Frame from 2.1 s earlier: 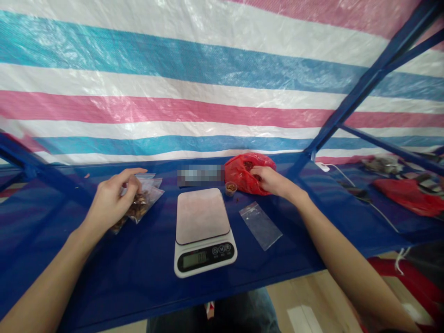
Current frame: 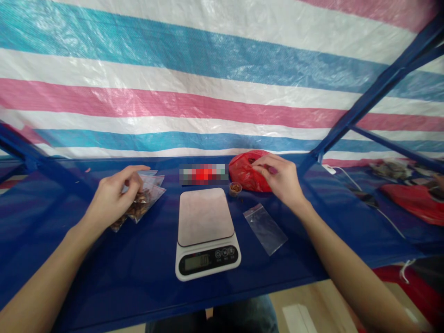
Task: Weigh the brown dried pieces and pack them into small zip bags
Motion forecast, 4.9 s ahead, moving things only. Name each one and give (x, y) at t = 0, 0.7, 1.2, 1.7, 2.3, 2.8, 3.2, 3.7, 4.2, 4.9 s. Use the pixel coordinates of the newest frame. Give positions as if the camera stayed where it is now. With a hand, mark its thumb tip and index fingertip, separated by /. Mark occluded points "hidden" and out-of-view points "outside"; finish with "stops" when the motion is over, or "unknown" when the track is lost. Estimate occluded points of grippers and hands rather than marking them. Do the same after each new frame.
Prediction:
small clear plastic cup: (235, 190) (235, 190) (235, 190) (235, 190) (235, 190) (235, 190) (235, 190) (235, 190) (235, 190) (217, 199)
right hand: (256, 165)/(252, 169) (233, 183)/(233, 186) (234, 181)/(235, 186) (238, 177)/(235, 179) (242, 180)/(232, 181) (243, 178)/(235, 177) (241, 189)/(235, 172) (254, 266)/(250, 284) (257, 215)/(247, 218) (214, 205)/(206, 176)

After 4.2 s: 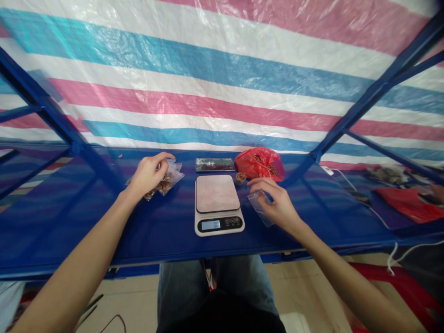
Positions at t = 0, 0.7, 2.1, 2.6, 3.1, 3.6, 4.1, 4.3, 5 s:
small clear plastic cup: (240, 179) (226, 181) (221, 188) stops
right hand: (258, 193)/(250, 194) (225, 184)/(221, 160) (258, 193)/(261, 194) (271, 164)/(264, 164) (251, 167)/(245, 166) (252, 169)/(245, 166) (257, 161)/(254, 165) (263, 156)/(259, 158) (227, 176)/(221, 181)

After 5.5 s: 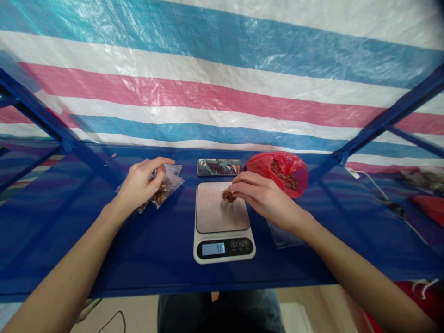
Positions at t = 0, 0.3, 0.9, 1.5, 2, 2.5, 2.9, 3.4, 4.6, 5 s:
small clear zip bag: (284, 235) (284, 235) (284, 235) (284, 235) (288, 230) (277, 177) (232, 145) (223, 128) (215, 129) (211, 139)
left hand: (163, 168)/(174, 164) (163, 169)/(174, 164) (163, 169)/(174, 165) (165, 170)/(176, 165) (166, 169)/(177, 163) (221, 157)/(224, 155) (229, 139)/(227, 144) (232, 124)/(229, 128) (215, 138)/(227, 136) (202, 143)/(212, 141)
right hand: (235, 193)/(227, 200) (234, 189)/(228, 191) (242, 176)/(233, 183) (282, 219)/(273, 207) (275, 216)/(278, 211) (265, 163)/(273, 165) (229, 137)/(231, 121) (230, 116)/(229, 122) (218, 155)/(211, 148) (244, 149)/(229, 147)

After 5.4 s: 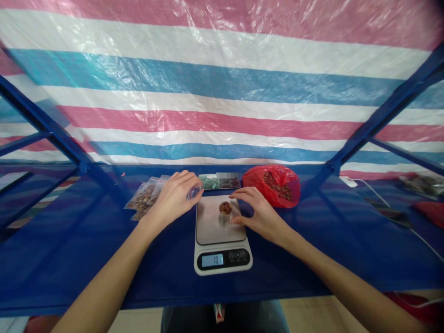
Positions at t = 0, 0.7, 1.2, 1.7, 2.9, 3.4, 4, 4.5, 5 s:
small clear plastic cup: (225, 212) (222, 211) (220, 202) (212, 195) (253, 202) hidden hidden hidden hidden
small clear zip bag: (194, 191) (197, 196) (200, 197) (198, 198) (195, 194) (220, 212) (226, 206) (229, 207) (231, 213)
left hand: (201, 188)/(199, 190) (201, 192)/(202, 194) (204, 193)/(204, 194) (203, 196)/(204, 194) (198, 175)/(211, 183) (235, 195)/(225, 200) (228, 192)/(226, 200) (220, 188)/(220, 197) (229, 194)/(224, 203)
right hand: (228, 221)/(228, 200) (222, 218)/(222, 205) (219, 209)/(218, 197) (211, 201)/(208, 193) (250, 206)/(252, 208) (228, 193)/(230, 199) (234, 193)/(237, 204) (235, 191)/(239, 200) (232, 195)/(233, 202)

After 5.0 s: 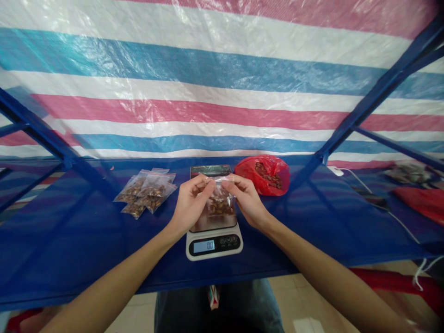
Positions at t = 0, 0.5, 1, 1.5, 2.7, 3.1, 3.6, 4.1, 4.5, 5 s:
small clear zip bag: (220, 198) (221, 204) (220, 209) (220, 207) (150, 190) stops
left hand: (219, 181)/(215, 190) (221, 185)/(216, 196) (224, 189)/(218, 200) (222, 189)/(219, 199) (149, 170)/(147, 160) (135, 163)/(142, 156) (133, 161)/(138, 158) (134, 163)/(139, 159) (135, 165)/(140, 160) (136, 167)/(142, 160)
right hand: (222, 182)/(223, 189) (222, 184)/(223, 192) (219, 188)/(224, 198) (220, 189)/(224, 200) (267, 183)/(256, 182) (263, 181)/(253, 179) (264, 187)/(251, 187) (264, 191)/(251, 184) (265, 186)/(251, 186) (253, 170)/(250, 173)

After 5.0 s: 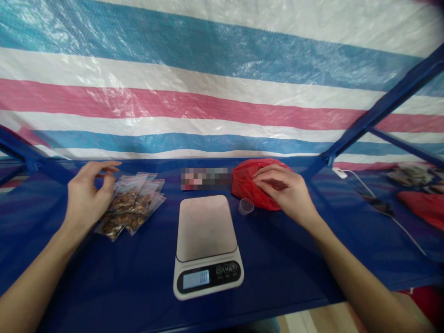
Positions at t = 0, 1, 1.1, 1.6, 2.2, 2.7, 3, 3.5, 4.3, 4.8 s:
left hand: (113, 174)/(121, 165) (115, 178)/(128, 177) (114, 177)/(126, 176) (115, 176)/(128, 177) stops
right hand: (257, 181)/(253, 185) (244, 205)/(239, 204) (246, 201)/(242, 201) (260, 191)/(249, 188) (262, 197)/(248, 198) (262, 182)/(255, 182) (252, 192)/(248, 189) (244, 205)/(238, 202) (266, 187)/(263, 186) (261, 195)/(251, 197)

